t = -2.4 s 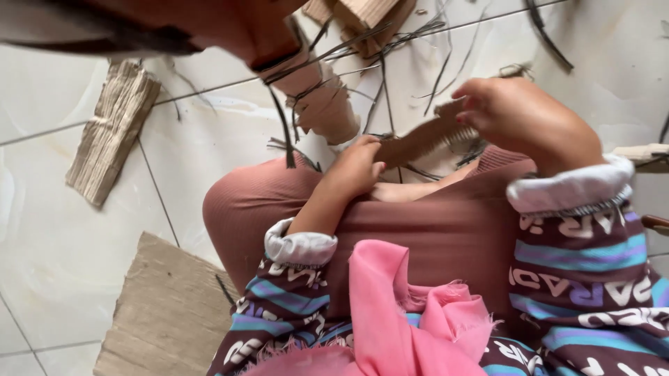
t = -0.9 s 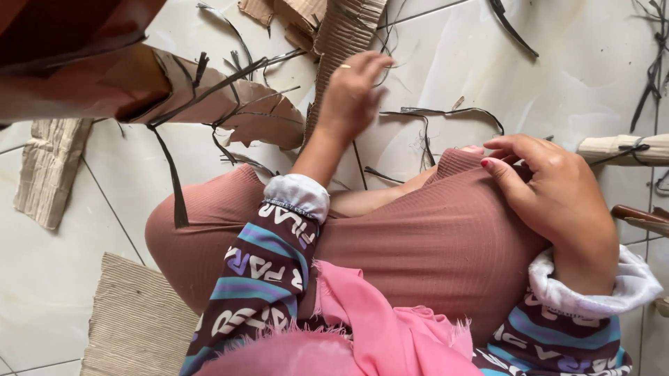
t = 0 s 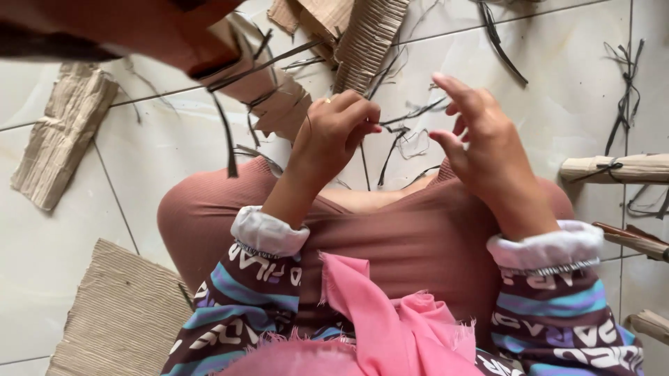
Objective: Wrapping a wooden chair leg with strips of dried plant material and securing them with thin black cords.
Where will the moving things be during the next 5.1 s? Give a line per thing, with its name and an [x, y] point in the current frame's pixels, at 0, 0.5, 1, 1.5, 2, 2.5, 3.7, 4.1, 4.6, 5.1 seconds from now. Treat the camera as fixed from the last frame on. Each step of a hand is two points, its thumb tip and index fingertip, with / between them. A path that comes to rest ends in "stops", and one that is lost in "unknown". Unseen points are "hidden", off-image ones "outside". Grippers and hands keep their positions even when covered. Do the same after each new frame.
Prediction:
thin black cord: [402, 118] [354, 92] [289, 87] [284, 82] [286, 96] [284, 101] [288, 117] [283, 123] [279, 113] [271, 108]
left hand: [379, 124]/[371, 119] [286, 150]/[281, 134] [267, 106]/[193, 35] [268, 98]/[256, 79] [269, 111]/[266, 111] [276, 116]/[273, 113] [285, 144]/[284, 151] [275, 123]/[277, 128] [274, 119]/[273, 117] [251, 103]/[251, 97]
right hand: [435, 139]/[437, 77] [437, 75]/[433, 79] [322, 55]/[319, 51] [303, 53]/[293, 64] [311, 107]/[309, 106] [293, 115]/[294, 112] [293, 130]/[294, 131] [290, 150]/[295, 152] [284, 116]/[281, 117] [275, 122]/[274, 126]

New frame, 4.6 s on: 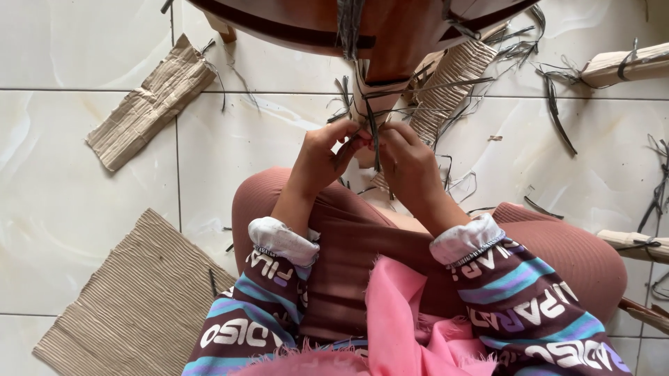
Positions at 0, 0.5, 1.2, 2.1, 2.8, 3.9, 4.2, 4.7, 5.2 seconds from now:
thin black cord: [369, 134] [363, 127] [364, 129] [376, 127] [381, 126] [369, 126] [368, 125] [365, 125] [362, 128]
left hand: [368, 138]/[369, 136] [354, 120]/[356, 116] [347, 136]/[354, 144] [372, 139]/[376, 138] [376, 135]/[382, 135] [362, 129]/[365, 125] [358, 123]/[362, 118] [363, 135]/[364, 123] [365, 141]/[355, 136]
right hand: [379, 137]/[376, 137] [366, 140]/[363, 143] [382, 137]/[377, 141] [394, 130]/[390, 131] [392, 126]/[389, 122] [388, 132]/[379, 136] [379, 130]/[372, 139] [373, 129]/[372, 133] [376, 131]/[367, 137]

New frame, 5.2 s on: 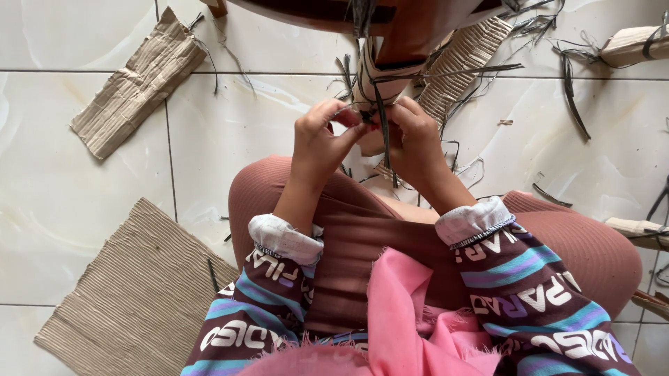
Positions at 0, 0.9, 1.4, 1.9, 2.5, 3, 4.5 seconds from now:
thin black cord: [367, 113] [368, 112] [376, 109] [378, 100] stops
thin black cord: hidden hidden [425, 174] [422, 168] [448, 125] [426, 96] [387, 105]
left hand: [371, 127]/[360, 122] [359, 117]/[364, 112] [358, 125]/[358, 118] [359, 149]/[359, 145] [348, 122]/[351, 115] [342, 95]/[348, 82] [355, 102]/[365, 91]
right hand: [382, 117]/[373, 122] [382, 114]/[388, 121] [436, 103]/[446, 90] [422, 146]/[420, 145] [457, 114]/[451, 112] [464, 71]/[465, 64] [409, 95]/[405, 102]

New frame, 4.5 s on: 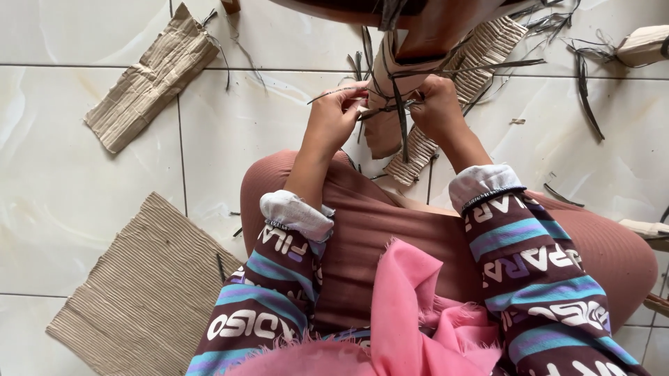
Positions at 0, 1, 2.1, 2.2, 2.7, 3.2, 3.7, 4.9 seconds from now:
thin black cord: [392, 107] [380, 140] [378, 145] [378, 149] [379, 128] [386, 122] [381, 125] [376, 122]
left hand: [360, 103]/[370, 92] [368, 157]/[375, 155] [380, 131]/[390, 133] [376, 127]/[390, 133] [383, 128]/[390, 126] [387, 126]/[385, 123] [382, 118]/[380, 121] [354, 100]/[358, 111]
right hand: [414, 97]/[410, 104] [404, 144]/[397, 145] [390, 167]/[375, 159] [388, 167]/[378, 168] [405, 129]/[412, 132] [386, 130]/[392, 129] [386, 131]/[380, 139] [380, 132]/[384, 124]

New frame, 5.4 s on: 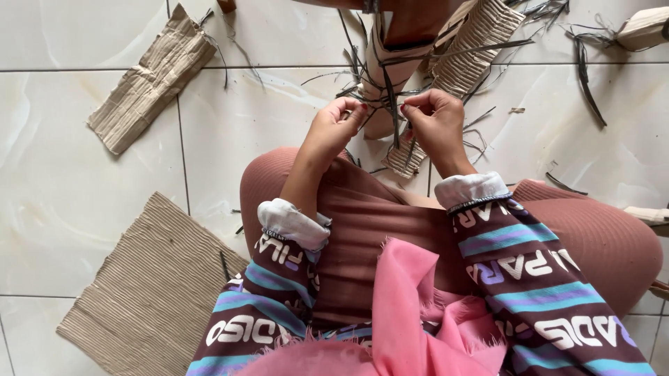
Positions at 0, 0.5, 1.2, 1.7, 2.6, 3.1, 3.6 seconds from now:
thin black cord: [383, 106] [384, 114] [375, 126] [373, 125] [376, 117] stops
left hand: [367, 104]/[365, 111] [375, 121]/[374, 118] [375, 123]/[378, 115] [375, 122]/[376, 117] [369, 121]/[371, 113] [367, 120]/[371, 113] [369, 122]/[372, 118]
right hand: [405, 107]/[404, 100] [390, 142]/[392, 136] [373, 137]/[374, 135] [377, 119]/[381, 115] [372, 121]/[379, 114] [370, 121]/[377, 115] [380, 126]/[379, 121]

